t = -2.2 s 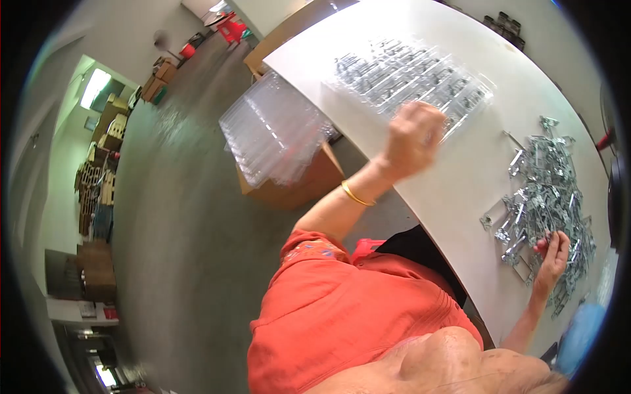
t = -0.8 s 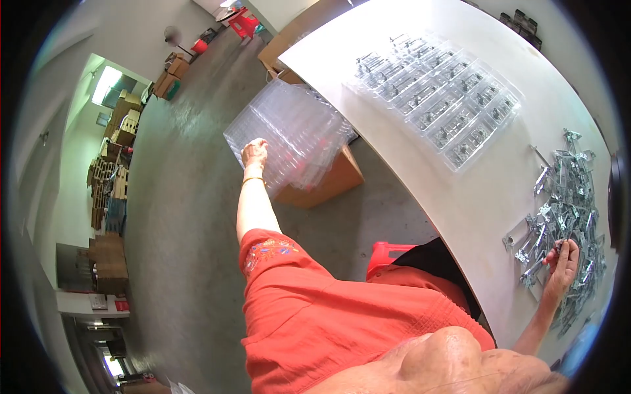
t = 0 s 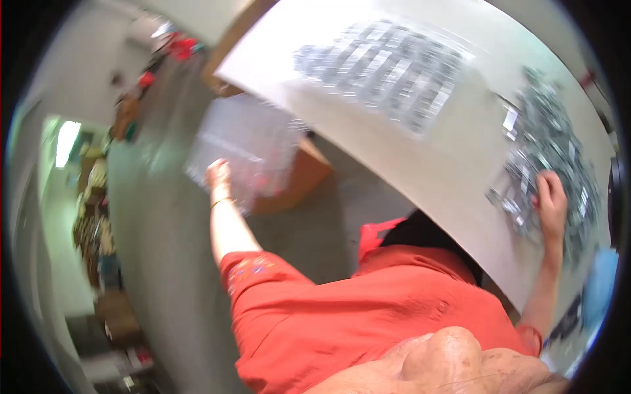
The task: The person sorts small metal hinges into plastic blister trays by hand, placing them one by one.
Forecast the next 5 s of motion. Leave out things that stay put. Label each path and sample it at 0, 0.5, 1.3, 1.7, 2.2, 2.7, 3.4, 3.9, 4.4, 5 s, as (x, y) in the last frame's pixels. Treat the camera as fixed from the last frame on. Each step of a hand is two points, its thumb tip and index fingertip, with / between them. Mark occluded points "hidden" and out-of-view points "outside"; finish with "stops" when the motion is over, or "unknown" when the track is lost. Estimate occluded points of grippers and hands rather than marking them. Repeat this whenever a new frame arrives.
clear plastic blister tray: (242, 150) (242, 150) (236, 152) (214, 166) (250, 146) (308, 160) (350, 199) (378, 232) hidden (525, 115)
clear plastic blister tray: (242, 153) (241, 151) (236, 154) (214, 168) (246, 150) (292, 144) (206, 187) (134, 210) (112, 240) (181, 167)
left hand: (227, 162)/(225, 161) (225, 162)/(224, 160) (216, 166)/(216, 164) (197, 179)/(198, 178) (221, 182)/(222, 178) (266, 180)/(268, 175) (235, 220)/(237, 210) (209, 231)/(209, 223) (160, 258)/(168, 250) (181, 187)/(181, 186)
right hand: (542, 179)/(538, 178) (514, 190)/(516, 189) (502, 181)/(505, 184) (443, 180)/(445, 185) (342, 189)/(333, 150) (418, 204)/(403, 186) (494, 214)/(481, 217) (571, 223)/(561, 225) (604, 199)/(604, 199) unknown

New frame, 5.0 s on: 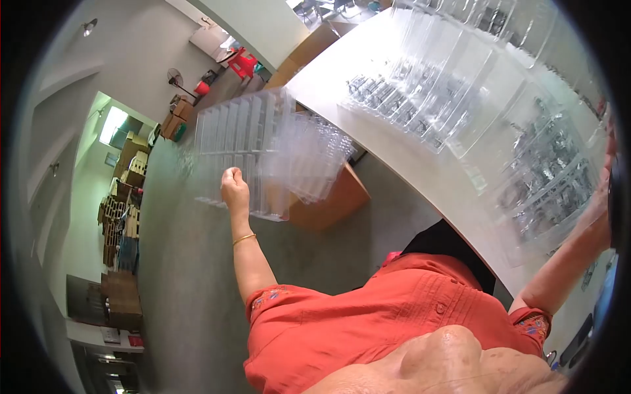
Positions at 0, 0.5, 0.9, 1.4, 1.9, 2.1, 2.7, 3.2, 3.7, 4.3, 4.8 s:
clear plastic blister tray: (493, 98) (457, 62) (434, 99) (430, 107) (427, 110) (428, 109) (415, 102) (412, 99) (414, 99) (429, 89) (429, 89)
clear plastic blister tray: (242, 155) (260, 171) (279, 166) (285, 165) (278, 165) stops
left hand: (237, 171)/(237, 171) (259, 180)/(258, 179) (276, 172)/(275, 172) (274, 171)/(274, 169) (301, 99)/(301, 97) (321, 80)/(319, 83) (326, 82)/(329, 85) (327, 79)/(330, 82) (328, 81)/(331, 85) (368, 64)/(364, 56) (516, 200)/(522, 197)

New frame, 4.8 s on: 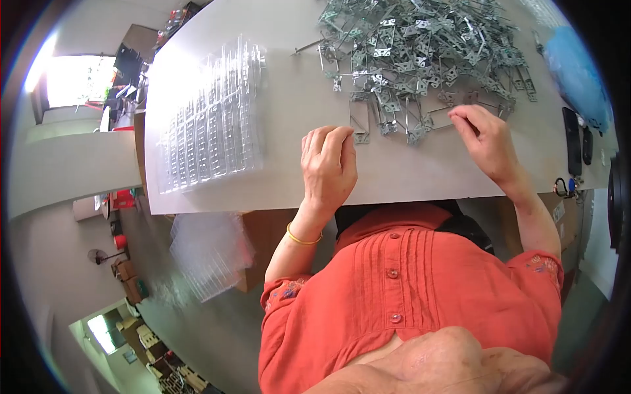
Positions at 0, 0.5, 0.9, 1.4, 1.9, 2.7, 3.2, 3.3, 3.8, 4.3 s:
small metal hinge: (360, 122) (360, 122) (350, 110) (351, 108) (345, 109) (344, 102) (344, 102) (344, 102) (343, 98) (346, 106)
thin metal pin: (455, 119) hidden hidden hidden (356, 131) (365, 146) (372, 144) (374, 146) (379, 126) (390, 91)
left hand: (345, 138)/(347, 130) (366, 124)/(352, 128) (359, 120)/(350, 125) (355, 127)/(344, 127) (340, 129)/(335, 131) (353, 150)/(351, 146) (359, 156)/(359, 152) (361, 156)/(361, 151) (345, 117)/(327, 102) (342, 126)/(339, 116)
right hand: (458, 119)/(458, 112) (445, 136)/(444, 128) (404, 145)/(402, 137) (374, 125)/(369, 120) (389, 114)/(386, 109) (384, 133)/(380, 128) (378, 155)/(372, 139) (379, 154)/(373, 140) (389, 134)/(377, 124) (395, 107)/(393, 99)

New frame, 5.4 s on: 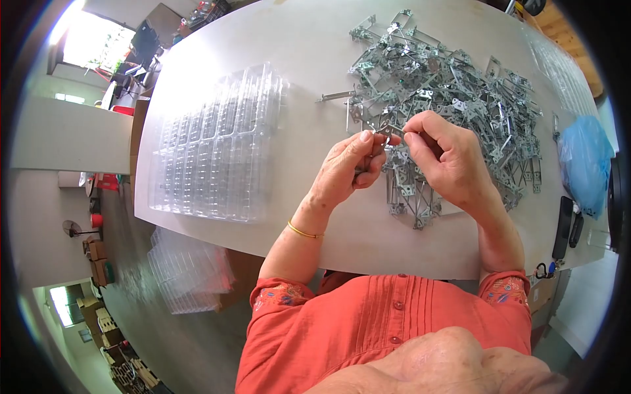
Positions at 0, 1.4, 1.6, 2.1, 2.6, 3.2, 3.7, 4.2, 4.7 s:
small metal hinge: (377, 140) (395, 164) (395, 159) (376, 150) (382, 148) (405, 170) (385, 150) (392, 153) (390, 165)
thin metal pin: (397, 129) hidden hidden (399, 139) (399, 142) (398, 145) (398, 147) (402, 141) (407, 135)
left hand: (365, 128)/(396, 142) (401, 179)/(400, 159) (393, 166)/(400, 159) (363, 139)/(391, 143) (375, 151)/(393, 147) (398, 179)/(408, 171) (371, 148)/(388, 154) (376, 151)/(386, 152) (350, 168)/(376, 121)
right hand: (415, 137)/(415, 135) (407, 148)/(416, 143) (426, 133)/(432, 131) (414, 148)/(416, 144) (414, 152)/(415, 147) (413, 139)/(416, 143) (411, 159)/(411, 155) (416, 166)/(420, 156) (419, 149)/(418, 145)

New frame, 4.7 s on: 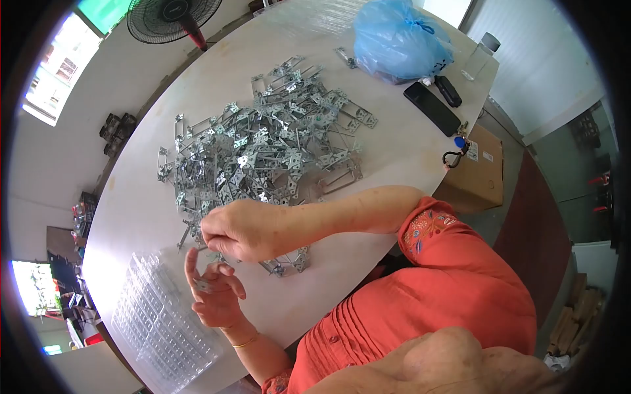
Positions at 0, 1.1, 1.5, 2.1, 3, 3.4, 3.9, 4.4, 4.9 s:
small metal hinge: (210, 277) (214, 274) (217, 273) (215, 273) (229, 272) (213, 276) (212, 276) (222, 273) hidden
thin metal pin: (202, 249) (203, 251) (207, 260) (209, 261) (207, 256) (207, 254) (209, 254) (214, 254) hidden
left hand: (195, 299)/(193, 250) (190, 276)/(217, 257) (201, 275)/(216, 255) (206, 274)/(217, 259) (249, 269)/(240, 261) (198, 277)/(215, 259) (199, 278)/(216, 264) (216, 278)/(225, 261) (240, 279)/(242, 263)
right hand: (216, 248)/(217, 243) (214, 249)/(219, 247) (218, 257)/(223, 253) (219, 259)/(224, 252) (215, 254)/(222, 249) (215, 251)/(219, 246) (221, 251)/(222, 247) (222, 248)/(225, 248) (225, 253)/(235, 251)

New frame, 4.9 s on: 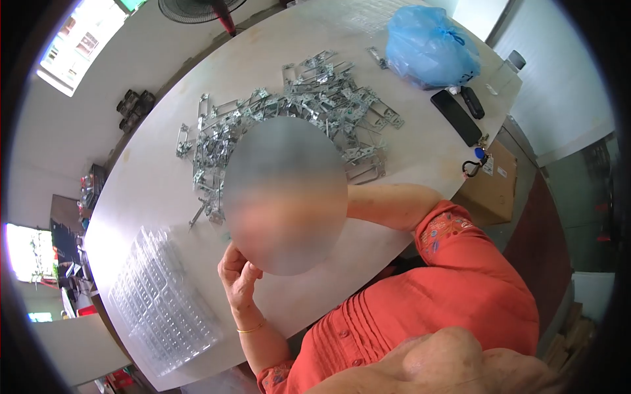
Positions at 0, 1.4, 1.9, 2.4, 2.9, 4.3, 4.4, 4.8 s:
small metal hinge: hidden (208, 252) (213, 240) (222, 246) (226, 237) (224, 232) stops
left hand: (257, 262)/(259, 247) (200, 269)/(196, 239) (210, 267)/(201, 232) (214, 252)/(226, 246) (223, 249)/(233, 238) (216, 252)/(228, 248) (217, 251)/(229, 246) (220, 251)/(228, 239)
right hand: (245, 233)/(255, 233) (238, 231)/(238, 232) (229, 212)/(230, 212) (232, 223)/(230, 221) (236, 222)/(230, 214) (237, 217)/(237, 215) (238, 217)/(236, 215) (232, 219)/(231, 216)

